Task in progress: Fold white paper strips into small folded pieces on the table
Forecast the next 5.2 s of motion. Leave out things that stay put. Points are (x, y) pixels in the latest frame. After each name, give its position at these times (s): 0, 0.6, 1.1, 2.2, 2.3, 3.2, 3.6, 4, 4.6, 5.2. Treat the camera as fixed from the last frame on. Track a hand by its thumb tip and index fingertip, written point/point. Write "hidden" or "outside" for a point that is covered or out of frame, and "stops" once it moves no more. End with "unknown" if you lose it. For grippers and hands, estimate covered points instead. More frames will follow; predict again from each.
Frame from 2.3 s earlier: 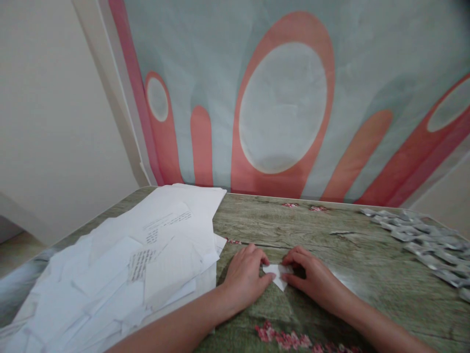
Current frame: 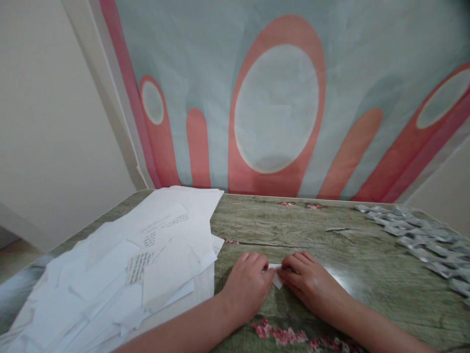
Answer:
left hand: (274, 278)/(272, 278) (284, 299)/(275, 273) (279, 294)/(271, 267) (271, 287)/(261, 267) (271, 284)/(263, 270) (271, 275)/(268, 260) (268, 276)/(268, 266) (269, 272)/(271, 269) (271, 278)/(272, 277) (269, 272)/(268, 272)
right hand: (284, 276)/(280, 279) (291, 281)/(289, 279) (296, 271)/(288, 272) (298, 277)/(283, 273) (301, 277)/(284, 275) (284, 274)/(284, 266) (284, 275)/(284, 273) (284, 270)/(286, 274) (286, 274)/(284, 280) (284, 271)/(289, 278)

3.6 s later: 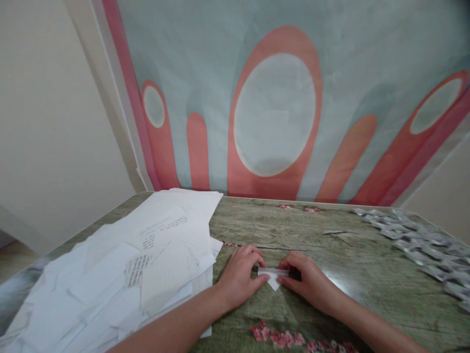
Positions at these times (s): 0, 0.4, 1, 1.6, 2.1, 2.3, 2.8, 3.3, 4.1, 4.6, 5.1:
small folded white paper: (273, 277) (274, 276) (274, 272) (272, 271) (272, 271) (272, 272) (272, 271) (272, 271) (267, 261) stops
left hand: (267, 279)/(266, 269) (267, 275)/(269, 272) (269, 281)/(270, 279) (268, 274)/(266, 275) (267, 273)/(264, 273) (267, 274)/(264, 274) (267, 275)/(266, 269) (277, 285)/(277, 280) (266, 276)/(273, 266) stops
right hand: (282, 278)/(282, 276) (282, 273)/(284, 277) (284, 277)/(282, 283) (282, 274)/(287, 281) (282, 274)/(287, 278) (282, 273)/(287, 278) (281, 272)/(286, 277) (281, 272)/(284, 272) (282, 275)/(271, 270) (295, 271)/(283, 272) (284, 274)/(274, 270)

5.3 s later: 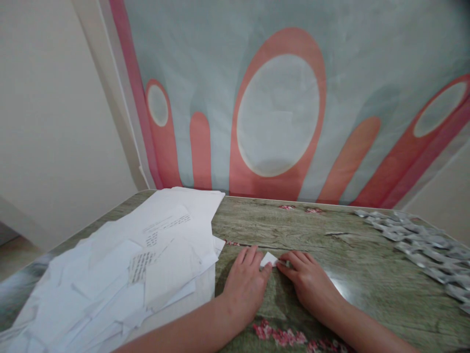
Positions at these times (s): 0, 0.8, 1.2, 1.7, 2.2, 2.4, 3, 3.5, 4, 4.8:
small folded white paper: (269, 260) (270, 261) (270, 261) (268, 261) (272, 264) (272, 264) (276, 260) (278, 261) (278, 251) (277, 255)
left hand: (268, 276)/(271, 265) (262, 275)/(262, 273) (260, 269)/(262, 266) (264, 266)/(263, 256) (264, 266)/(266, 265) (265, 266)/(268, 266) (268, 262)/(269, 262) (271, 265)/(275, 266) (265, 256)/(266, 254) (266, 256)/(271, 254)
right hand: (286, 272)/(277, 270) (296, 270)/(281, 267) (296, 273)/(280, 267) (285, 268)/(279, 265) (285, 268)/(279, 266) (285, 267)/(279, 263) (292, 263)/(285, 258) (293, 266)/(287, 265) (295, 256)/(294, 259) (294, 261)/(292, 263)

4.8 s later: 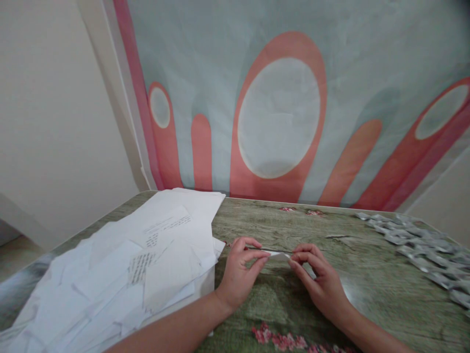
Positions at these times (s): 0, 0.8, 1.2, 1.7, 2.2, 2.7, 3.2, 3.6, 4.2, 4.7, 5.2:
small folded white paper: (278, 258) (278, 257) (279, 257) (279, 258) (274, 264) (279, 264) (279, 268) (279, 270) (278, 265) stops
left hand: (266, 258)/(271, 256) (265, 257)/(270, 256) (268, 259)/(274, 260) (268, 261)/(272, 258) (272, 269)/(276, 261) (268, 265)/(273, 264) (269, 267)/(280, 265) (267, 267)/(278, 266) (267, 264)/(270, 262) (270, 266)/(274, 267) (272, 267)/(276, 267)
right hand: (294, 264)/(292, 266) (290, 260)/(287, 263) (293, 258)/(290, 260) (293, 260)/(293, 256) (291, 269)/(290, 268) (296, 272)/(293, 273) (295, 273)/(287, 271) (295, 274)/(281, 270) (296, 273)/(283, 268) (294, 270)/(286, 268) (294, 270)/(288, 271)

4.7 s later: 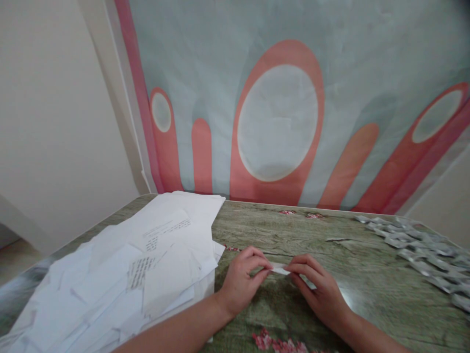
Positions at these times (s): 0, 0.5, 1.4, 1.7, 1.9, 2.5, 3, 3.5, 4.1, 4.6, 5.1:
left hand: (270, 270)/(275, 271) (272, 271)/(276, 271) (277, 283)/(278, 285) (274, 278)/(276, 283) (275, 278)/(275, 283) (274, 275)/(271, 282) (273, 276)/(271, 281) (273, 277)/(270, 282) (262, 251)/(270, 273) (274, 269)/(276, 277) (266, 254)/(277, 274)
right hand: (295, 274)/(286, 272) (294, 274)/(288, 275) (289, 281)/(287, 281) (292, 264)/(284, 271) (288, 267)/(284, 286) (286, 270)/(284, 294) (285, 275)/(286, 292) (287, 278)/(288, 291) (288, 267)/(289, 281) (287, 270)/(289, 282) (286, 271)/(287, 284)

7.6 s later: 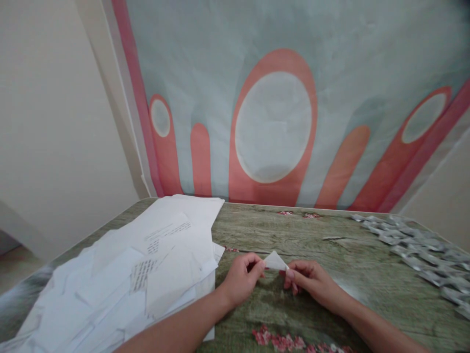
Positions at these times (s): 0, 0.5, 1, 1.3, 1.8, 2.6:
small folded white paper: (275, 262) (273, 263) (287, 268) (287, 280) (283, 295) (285, 288)
left hand: (266, 263)/(263, 276) (267, 264)/(264, 275) (283, 276)/(281, 288) (284, 288)/(283, 290) (289, 311)/(293, 283) (290, 305)/(286, 280)
right hand: (286, 271)/(287, 286) (284, 268)/(285, 282) (297, 266)/(293, 277) (297, 281)/(291, 292) (291, 290)/(288, 302) (291, 297)/(282, 289)

